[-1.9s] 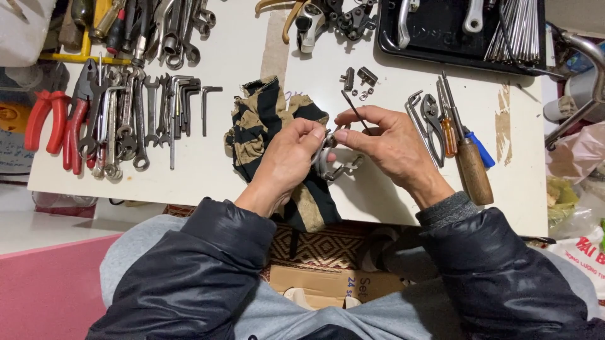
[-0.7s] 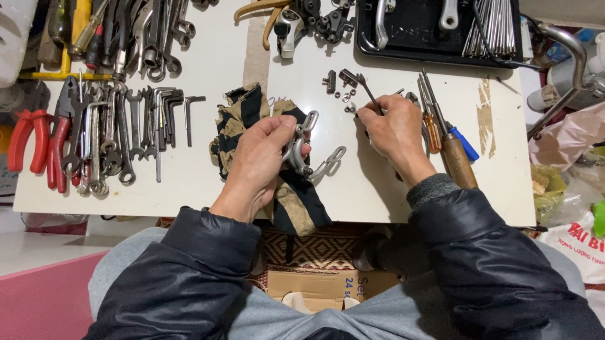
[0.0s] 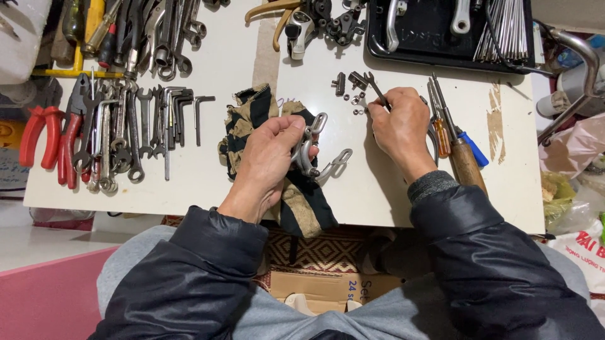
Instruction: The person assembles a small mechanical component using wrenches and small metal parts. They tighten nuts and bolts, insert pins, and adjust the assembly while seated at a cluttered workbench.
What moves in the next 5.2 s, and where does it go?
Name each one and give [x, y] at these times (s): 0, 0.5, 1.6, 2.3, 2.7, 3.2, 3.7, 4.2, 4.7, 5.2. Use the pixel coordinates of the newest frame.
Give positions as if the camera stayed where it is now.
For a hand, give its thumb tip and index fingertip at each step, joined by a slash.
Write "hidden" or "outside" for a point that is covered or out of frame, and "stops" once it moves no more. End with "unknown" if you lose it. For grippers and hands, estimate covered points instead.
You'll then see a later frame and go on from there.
silver bicycle brake caliper: [309, 156] [310, 157] [313, 158] [318, 159] [318, 159] [318, 158] [316, 151] [311, 145] [312, 150] [283, 148]
dark open-ended wrench: [380, 96] [379, 98] [377, 97] [385, 86] [383, 81] [426, 50] [368, 136] [386, 123] [374, 125] [343, 135]
left hand: [300, 121]/[304, 122] [302, 121]/[304, 123] [306, 124]/[308, 125] [312, 123]/[313, 124] [312, 124]/[313, 125] [314, 122]/[317, 123] [308, 113]/[313, 113] [263, 81]/[330, 100] [299, 135]/[297, 104] [271, 102]/[287, 137]
right hand: [375, 107]/[376, 106] [375, 109]/[374, 106] [371, 100]/[375, 100] [382, 100]/[383, 93] [383, 95]/[383, 90] [409, 65]/[405, 66] [352, 148]/[353, 161] [365, 142]/[369, 147] [355, 139]/[357, 142] [347, 134]/[338, 149]

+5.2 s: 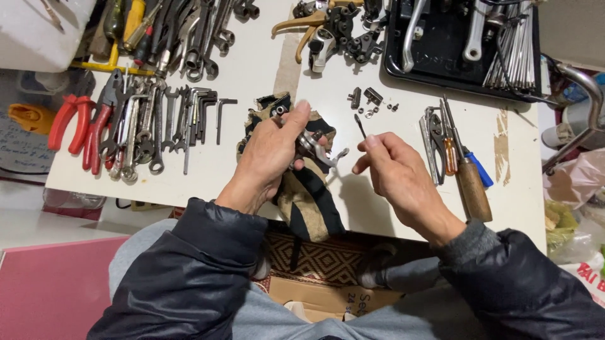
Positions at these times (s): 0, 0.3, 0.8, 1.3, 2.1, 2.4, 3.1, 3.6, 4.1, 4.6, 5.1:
silver bicycle brake caliper: [310, 144] [310, 141] [314, 137] [318, 143] [319, 139] [319, 135] [318, 135] [318, 129] [326, 141] [324, 131] [303, 121]
dark open-ended wrench: [365, 138] [336, 161] [368, 151] [374, 165] [395, 147] stops
dark open-ended wrench: [414, 153] [414, 153] [414, 153] [414, 153] [406, 157] [403, 158] [353, 157] [360, 162] [367, 168] [357, 168] [306, 181]
left hand: [306, 100]/[313, 135] [315, 111]/[317, 131] [315, 115]/[304, 116] [314, 126]/[299, 116] [320, 143]/[306, 117] [317, 142]/[302, 114] [319, 136]/[299, 111] [326, 139]/[306, 106] [321, 133]/[319, 107] [333, 131]/[328, 132] [313, 127]/[298, 122]
right hand: [369, 137]/[358, 151] [345, 165]/[338, 177] [366, 159]/[360, 167] [369, 170]/[373, 173] [406, 171]/[407, 160] [401, 167]/[395, 161] [358, 165]/[349, 158] [350, 169]/[349, 159] [349, 172]/[349, 158] [340, 168]/[340, 155] [317, 165]/[318, 154]

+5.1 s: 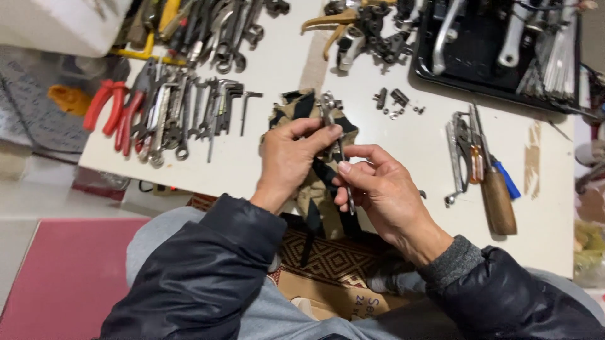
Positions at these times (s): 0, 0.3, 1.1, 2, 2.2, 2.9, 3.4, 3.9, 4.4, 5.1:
silver bicycle brake caliper: [330, 121] [320, 129] [324, 129] [342, 103] [344, 108] [338, 121] [344, 123] [336, 123] [329, 131] [330, 131]
dark open-ended wrench: [346, 175] [338, 177] [340, 169] [348, 156] [347, 157] [344, 158] [346, 161] [342, 163] [335, 172] [337, 170]
left hand: [340, 126]/[325, 121] [327, 131]/[310, 130] [327, 128]/[317, 131] [369, 107]/[329, 104] [367, 114]/[329, 105] [298, 78]/[292, 94] [189, 97]/[200, 100] [194, 99]/[199, 101] [192, 124]/[192, 127] [195, 131]/[190, 127]
right hand: [341, 165]/[342, 154] [332, 165]/[336, 154] [340, 158]/[340, 150] [344, 139]/[353, 125] [346, 138]/[350, 123] [342, 140]/[334, 137] [342, 147]/[347, 147] [338, 150]/[339, 147] [335, 156]/[334, 155] [334, 156]/[334, 154]

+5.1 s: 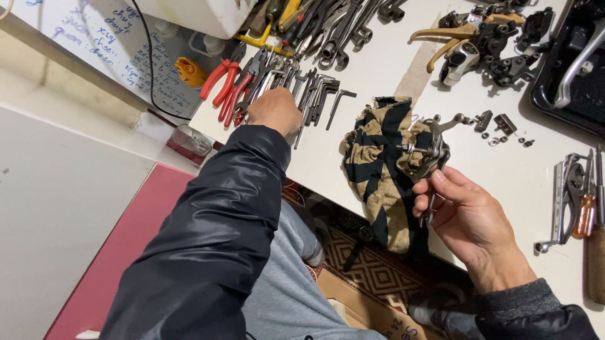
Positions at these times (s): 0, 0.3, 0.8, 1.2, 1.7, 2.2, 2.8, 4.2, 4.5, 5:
silver bicycle brake caliper: [434, 149] [436, 149] [436, 148] [436, 145] [440, 146] [461, 133] outside [485, 130] [444, 128] [422, 130]
dark open-ended wrench: [433, 192] [433, 192] [433, 191] [434, 189] [440, 186] [447, 186] [570, 168] [469, 181] [432, 181] [410, 178]
shiny steel open-ended wrench: [306, 92] [306, 92] [306, 92] [305, 94] [382, 124] [467, 147] [466, 185] hidden [515, 190] [515, 190]
left hand: [290, 121]/[285, 116] [298, 122]/[287, 120] [293, 126]/[287, 125] [293, 120]/[290, 120] [369, 137]/[369, 135] [437, 166]/[441, 161] [439, 199]/[439, 197] [493, 137]/[478, 152] [465, 128]/[452, 138] [445, 145]/[435, 167]
right hand: [432, 176]/[432, 174] [433, 176]/[432, 172] [434, 175]/[430, 170] [434, 173]/[434, 170] [441, 169]/[431, 166] [454, 160]/[448, 153] [598, 144]/[584, 138] [474, 156]/[460, 149] [434, 161]/[426, 160] [426, 158]/[410, 166]

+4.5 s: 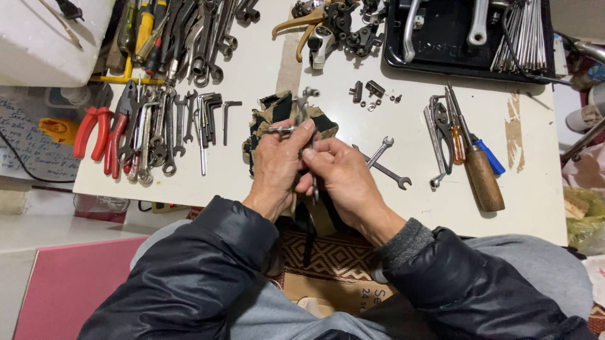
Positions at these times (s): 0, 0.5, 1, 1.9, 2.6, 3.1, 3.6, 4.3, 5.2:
silver bicycle brake caliper: [302, 121] [288, 128] [287, 125] [287, 125] [302, 130] [305, 129] [303, 133] [281, 137] [278, 143]
dark open-ended wrench: [315, 170] [295, 174] [291, 177] [295, 177] [305, 182] [313, 187] [310, 183] hidden hidden
shiny steel open-ended wrench: [378, 154] [378, 154] [361, 168] [318, 159] [326, 169] [330, 173] [330, 181] [310, 165] [298, 166]
left hand: [312, 118]/[311, 128] [311, 134]/[312, 157] [304, 124]/[300, 142] [299, 125]/[309, 149] [318, 128]/[323, 160] [313, 134]/[323, 160] [315, 137]/[321, 158] [297, 145]/[241, 143] [284, 158]/[274, 153]
right hand: [307, 152]/[304, 152] [299, 152]/[293, 163] [366, 158]/[367, 165] [325, 166]/[315, 160] [325, 167]/[322, 161] [325, 166]/[322, 161] [320, 167]/[315, 159] [308, 163]/[303, 154] [297, 172]/[303, 158]

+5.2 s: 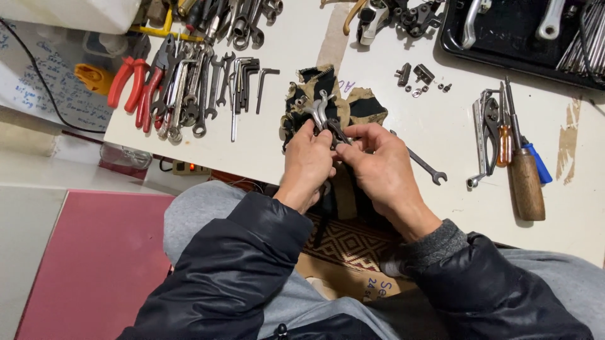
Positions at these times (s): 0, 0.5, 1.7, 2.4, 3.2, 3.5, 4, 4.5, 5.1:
shiny steel open-ended wrench: [344, 140] [340, 144] [347, 140] [357, 135] [353, 132] [347, 139] [340, 142] [340, 141] [338, 137]
left hand: [325, 131]/[312, 126] [325, 131]/[316, 124] [323, 122]/[322, 132] [325, 121]/[313, 119] [318, 123]/[309, 122] [320, 123]/[312, 121] [323, 122]/[315, 122] [323, 121]/[333, 154] [321, 120]/[319, 138]
right hand: [337, 148]/[345, 134] [351, 142]/[345, 129] [353, 138]/[347, 136] [363, 135]/[357, 128] [359, 135]/[353, 130] [355, 139]/[347, 137] [347, 145]/[339, 144] [344, 143]/[344, 152] [341, 146]/[347, 153]

